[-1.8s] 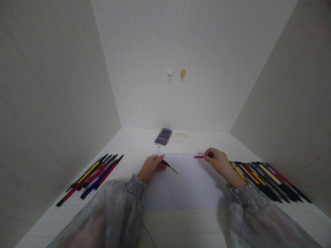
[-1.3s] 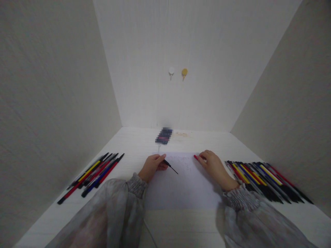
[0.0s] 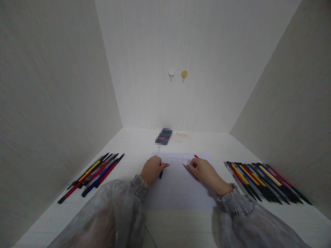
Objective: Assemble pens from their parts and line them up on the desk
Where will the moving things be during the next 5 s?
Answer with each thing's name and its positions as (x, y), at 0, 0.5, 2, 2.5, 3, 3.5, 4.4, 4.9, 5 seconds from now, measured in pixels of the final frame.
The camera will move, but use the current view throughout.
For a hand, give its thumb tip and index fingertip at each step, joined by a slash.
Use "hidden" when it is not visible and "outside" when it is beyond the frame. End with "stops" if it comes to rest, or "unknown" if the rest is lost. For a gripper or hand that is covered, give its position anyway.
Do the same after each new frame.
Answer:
red pen barrel: (197, 157) (197, 157) (197, 157) (197, 157) hidden hidden (205, 166) (210, 175) (210, 175)
left hand: (169, 163)/(161, 168) (173, 164)/(170, 165) (174, 166)/(174, 166) (173, 172)/(172, 167) (174, 171)/(172, 168) (169, 164)/(166, 165) (164, 166)/(161, 166) (164, 164)/(160, 165) (162, 161)/(159, 162)
right hand: (188, 166)/(191, 169) (191, 173)/(192, 174) (188, 172)/(188, 174) (186, 174)/(187, 173) (188, 160)/(186, 159) (189, 162)/(187, 164) (205, 166)/(206, 167) (209, 165)/(214, 170) (213, 155)/(216, 162)

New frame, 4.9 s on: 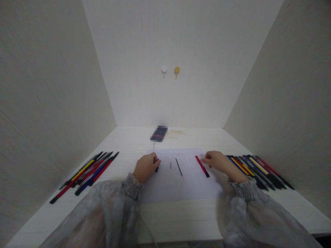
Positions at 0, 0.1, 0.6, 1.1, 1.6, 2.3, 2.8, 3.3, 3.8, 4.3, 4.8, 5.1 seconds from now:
black pen grip and tip section: (157, 166) (157, 166) (157, 166) (157, 166) (157, 166) (157, 166) (157, 166) (157, 166) (157, 166) (157, 166) (158, 165) (160, 159)
thin ink refill: (179, 168) (179, 168) (179, 168) hidden hidden (179, 166) (170, 166) (170, 165) (170, 163) (170, 163) (171, 157) (171, 157)
small metal pen spring: (171, 165) (171, 165) (171, 165) (169, 165) (169, 160) (162, 153) (161, 152) (161, 154) (163, 155) (165, 158) (167, 149) (168, 149)
left hand: (159, 160)/(156, 161) (157, 156)/(155, 158) (154, 151)/(150, 155) (160, 153)/(156, 157) (170, 159)/(168, 161) (161, 151)/(162, 154) (160, 150)/(161, 154) (159, 149)/(161, 153) (161, 150)/(163, 154) (166, 154)/(168, 158) (164, 162)/(157, 163) (163, 159)/(159, 163)
right hand: (203, 158)/(207, 163) (207, 149)/(210, 155) (195, 150)/(197, 156) (172, 164)/(174, 164) (172, 163)/(172, 163) (182, 169)/(183, 167) (174, 170)/(173, 171) (174, 169)/(173, 171) (173, 168)/(171, 168) (170, 166)/(171, 167) (171, 162)/(172, 163) (171, 162)/(172, 163)

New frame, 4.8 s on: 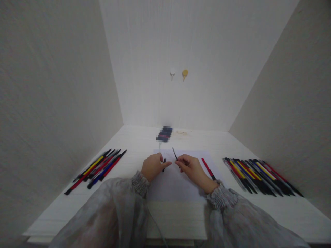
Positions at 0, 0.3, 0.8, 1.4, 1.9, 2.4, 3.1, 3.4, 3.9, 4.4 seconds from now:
black pen grip and tip section: (164, 165) (166, 159) (162, 146) (164, 147) (170, 154) (167, 157) (161, 154) stops
thin ink refill: (176, 158) (177, 158) (172, 161) (173, 162) (176, 160) (177, 163) (172, 158) (172, 156) (169, 155) (166, 162)
small white pen click insert: hidden hidden hidden hidden hidden hidden hidden (185, 162) (187, 153) (178, 160)
left hand: (170, 162)/(163, 163) (169, 159)/(165, 163) (162, 146)/(163, 147) (164, 147)/(166, 148) (174, 157)/(173, 157) (175, 161)/(170, 158) (170, 157)/(166, 154) (168, 154)/(165, 153) (165, 152)/(163, 151) (165, 153)/(164, 154)
right hand: (176, 162)/(177, 164) (177, 162)/(177, 164) (175, 167)/(175, 169) (176, 167)/(175, 169) (177, 162)/(178, 160) (181, 159)/(181, 158) (195, 166)/(195, 166) (187, 163)/(188, 165) (188, 156)/(186, 154) (178, 162)/(178, 160)

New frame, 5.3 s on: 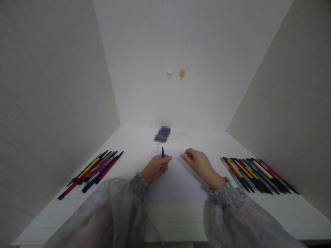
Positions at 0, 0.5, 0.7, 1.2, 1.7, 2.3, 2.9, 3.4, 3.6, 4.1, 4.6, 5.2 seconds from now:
red pen barrel: hidden hidden (184, 167) (180, 170) (179, 170) (180, 170) (180, 169) (180, 170) (180, 170) (179, 168) (178, 176) (177, 172)
black pen grip and tip section: (163, 154) (160, 152) (161, 152) (163, 152) (164, 152) (161, 150) (161, 151) (162, 153) (162, 153) (160, 150) (153, 147) (161, 150)
small white pen click insert: (180, 156) (169, 154) (170, 155) (172, 156) (172, 157) (169, 153) (172, 155) hidden hidden hidden hidden hidden
left hand: (172, 157)/(168, 161) (170, 155)/(165, 158) (170, 154)/(165, 158) (172, 155)/(168, 159) (173, 157)/(170, 158) (170, 153)/(168, 156) (171, 154)/(172, 157) (173, 156)/(170, 159) (173, 157)/(170, 160) (167, 150)/(169, 155) (159, 145)/(161, 147) (167, 148)/(173, 150)

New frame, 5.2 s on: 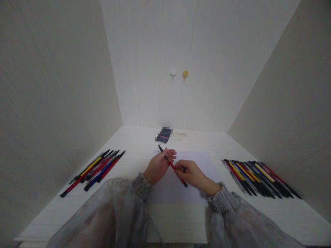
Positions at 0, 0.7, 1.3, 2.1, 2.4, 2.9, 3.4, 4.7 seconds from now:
red pen barrel: (178, 174) (178, 167) (179, 164) (179, 165) (180, 164) (180, 161) stops
left hand: (168, 149)/(173, 151) (170, 150)/(179, 149) (169, 150)/(178, 149) (173, 155)/(180, 157) (173, 156)/(173, 157) (174, 157)/(174, 157) (173, 157)/(172, 156) (169, 152)/(168, 153)
right hand: (176, 172)/(175, 172) (178, 170)/(174, 167) (179, 166)/(175, 163) (176, 166)/(179, 162) (176, 165)/(177, 162) (177, 164)/(176, 163) (177, 164)/(175, 161) (179, 162)/(177, 162)

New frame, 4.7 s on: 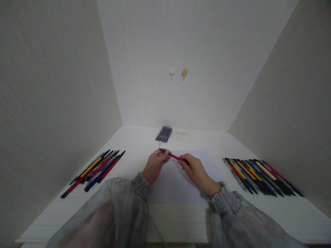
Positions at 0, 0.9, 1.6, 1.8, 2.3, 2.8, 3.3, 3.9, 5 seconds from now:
red pen barrel: (180, 159) (177, 158) (177, 159) (179, 157) (178, 158) (178, 156) (178, 157) (179, 153) (213, 151)
black pen grip and tip section: (164, 152) (162, 151) (162, 151) (161, 151) (163, 151) (163, 150) (164, 151) (164, 149) (199, 163)
left hand: (169, 152)/(168, 152) (166, 151)/(166, 151) (166, 151)/(166, 151) (165, 150)/(165, 151) (166, 151)/(166, 151) (160, 146)/(163, 149) (162, 148)/(165, 150) (162, 147)/(162, 149) (169, 164)/(169, 161)
right hand: (180, 161)/(178, 161) (177, 163)/(179, 159) (179, 160)/(178, 165) (179, 160)/(180, 158) (182, 157)/(181, 164) (181, 160)/(178, 158) (182, 158)/(183, 163) (186, 153)/(186, 158) (221, 140)/(216, 146)

